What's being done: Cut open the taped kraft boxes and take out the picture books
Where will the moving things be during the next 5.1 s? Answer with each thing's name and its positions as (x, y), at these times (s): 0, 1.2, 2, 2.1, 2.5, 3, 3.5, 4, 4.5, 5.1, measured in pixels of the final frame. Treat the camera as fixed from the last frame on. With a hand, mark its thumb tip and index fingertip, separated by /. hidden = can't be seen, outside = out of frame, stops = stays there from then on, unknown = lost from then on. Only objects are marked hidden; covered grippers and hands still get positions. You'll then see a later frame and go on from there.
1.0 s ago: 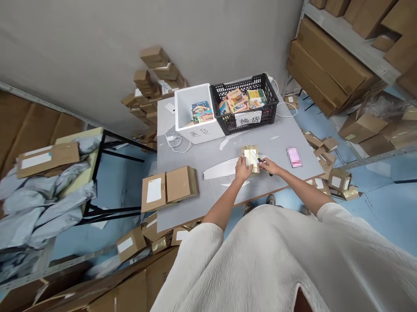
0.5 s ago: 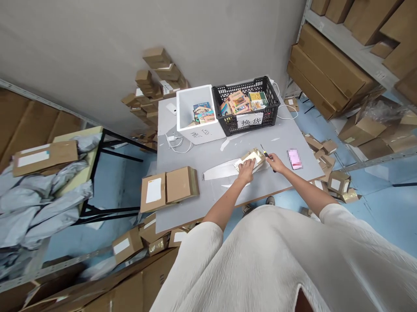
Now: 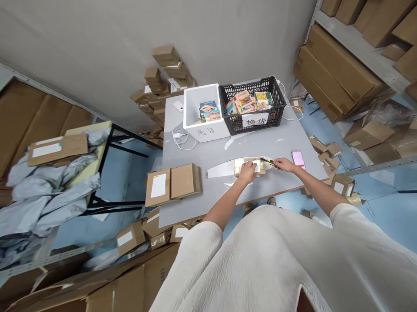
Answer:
black and yellow utility knife: (271, 162) (274, 164) (273, 165) (275, 164) (277, 158) (281, 162) (279, 160) stops
left hand: (255, 174)/(257, 167) (253, 165)/(255, 157) (252, 167)/(253, 157) (252, 166)/(253, 157) (250, 165)/(251, 157) (243, 171)/(240, 161) (239, 174)/(233, 165) (241, 173)/(234, 162) (242, 176)/(244, 171) (246, 181)/(241, 160)
right hand: (271, 163)/(274, 167) (276, 164)/(276, 166) (275, 168)/(272, 163) (275, 167)/(273, 163) (278, 162)/(277, 157) (281, 166)/(283, 165) (277, 164)/(277, 162) (263, 157)/(265, 155) (258, 156)/(256, 153) (261, 162)/(258, 155)

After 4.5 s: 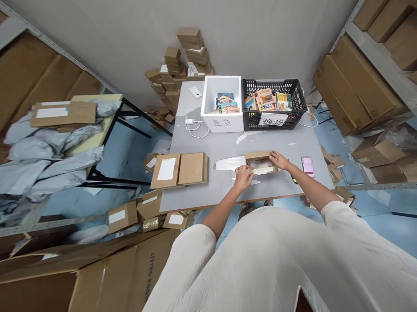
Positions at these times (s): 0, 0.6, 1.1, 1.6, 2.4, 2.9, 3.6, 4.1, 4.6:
small taped kraft box: (261, 163) (261, 167) (262, 167) (263, 165) (262, 166) (262, 165) (254, 160) (233, 147) (228, 143)
white translucent wrapping sleeve: (261, 163) (261, 163) (256, 165) (252, 166) (253, 167) (263, 158) (281, 141) (271, 154) (265, 165)
small pink picture book: hidden hidden hidden hidden hidden hidden (278, 142) (270, 156) (263, 168)
left hand: (253, 173)/(254, 169) (254, 179)/(252, 158) (255, 180)/(251, 158) (255, 179)/(251, 158) (254, 179)/(251, 158) (253, 178)/(251, 158) (245, 172)/(242, 153) (227, 160)/(220, 141) (229, 157)/(229, 141)

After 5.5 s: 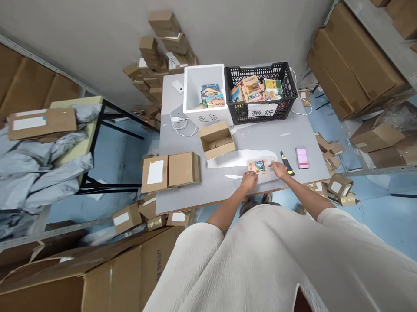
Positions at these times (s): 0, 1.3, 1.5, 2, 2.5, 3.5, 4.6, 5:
white translucent wrapping sleeve: (262, 170) (258, 174) (250, 173) (261, 178) (260, 170) (219, 142) stops
small pink picture book: (258, 166) (262, 163) (264, 164) (267, 165) (266, 165) (262, 161) (267, 165) (267, 167)
left hand: (257, 179)/(259, 179) (246, 172)/(249, 170) (240, 166)/(241, 163) (258, 177)/(260, 171) (255, 167)/(259, 164) (217, 145)/(220, 142) (261, 176)/(264, 169) (262, 177)/(263, 171)
right hand: (272, 162)/(269, 167) (269, 164)/(270, 164) (270, 166)/(271, 166) (275, 168)/(275, 167) (271, 165)/(270, 162) (234, 152)/(233, 147) (274, 168)/(272, 165) (270, 171)/(269, 169)

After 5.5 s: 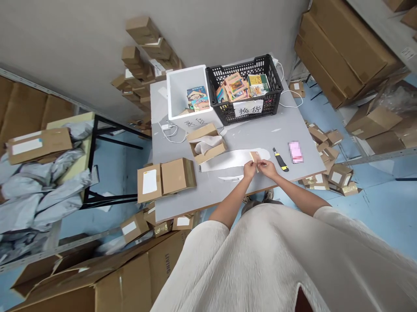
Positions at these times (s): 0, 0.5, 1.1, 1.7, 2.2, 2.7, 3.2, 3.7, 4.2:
small taped kraft box: (207, 144) (207, 144) (207, 144) (207, 144) (207, 144) (207, 144) (207, 146) (211, 148) (213, 154)
white translucent wrapping sleeve: (207, 144) (207, 144) (207, 144) (207, 144) (207, 144) (207, 144) (207, 144) (208, 150) (213, 160)
small pink picture book: (256, 160) (254, 161) (241, 159) (219, 143) (205, 126) (196, 105) stops
left hand: (257, 160)/(257, 165) (249, 162)/(250, 164) (241, 155)/(243, 158) (219, 153)/(220, 150) (204, 135)/(203, 134) (198, 126)/(195, 123) (194, 146)/(185, 141) unknown
right hand: (258, 165)/(257, 164) (260, 164)/(260, 163) (248, 164)/(246, 160) (228, 151)/(232, 149) (213, 132)/(216, 131) (209, 123)/(212, 120) (222, 136)/(223, 136) (226, 150)/(226, 148) (231, 163)/(232, 157)

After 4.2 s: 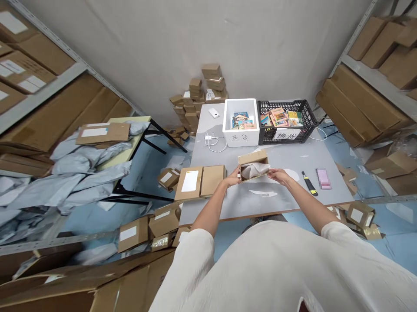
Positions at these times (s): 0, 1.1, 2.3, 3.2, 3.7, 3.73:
small taped kraft box: (254, 166) (234, 172) (157, 210) hidden hidden hidden
white translucent wrapping sleeve: (255, 170) (234, 172) hidden hidden hidden hidden
square taped kraft box: (212, 180) (212, 180) (220, 178) (231, 177) (261, 177) (262, 176)
left hand: (244, 182)/(242, 165) (221, 183)/(213, 176) (166, 212)/(159, 203) (226, 192)/(222, 184) (256, 189)/(255, 182) (257, 189)/(256, 182)
right hand: (268, 176)/(270, 171) (249, 174)/(250, 169) (194, 193)/(192, 189) (238, 185)/(239, 177) (268, 186)/(270, 178) (270, 186)/(272, 178)

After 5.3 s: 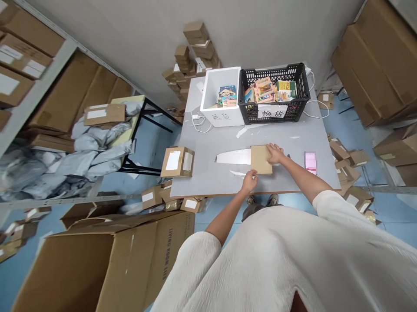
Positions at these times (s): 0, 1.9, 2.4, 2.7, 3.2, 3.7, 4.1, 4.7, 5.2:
square taped kraft box: (261, 159) (259, 162) (259, 162) (258, 162) (259, 165) (258, 164) (260, 160) (259, 158) (246, 157)
left hand: (256, 177)/(257, 173) (248, 165)/(240, 154) (248, 163)/(245, 153) (245, 162)/(242, 160) (247, 167)/(242, 158) (247, 163)/(242, 155) (248, 160)/(245, 156) (248, 160)/(245, 155) (232, 158)/(230, 153)
right hand: (267, 161)/(265, 146) (272, 164)/(275, 158) (270, 161)/(274, 154) (270, 162)/(274, 160) (271, 166)/(274, 160) (269, 163)/(275, 155) (272, 160)/(275, 158) (272, 160)/(272, 159) (253, 158)/(262, 152)

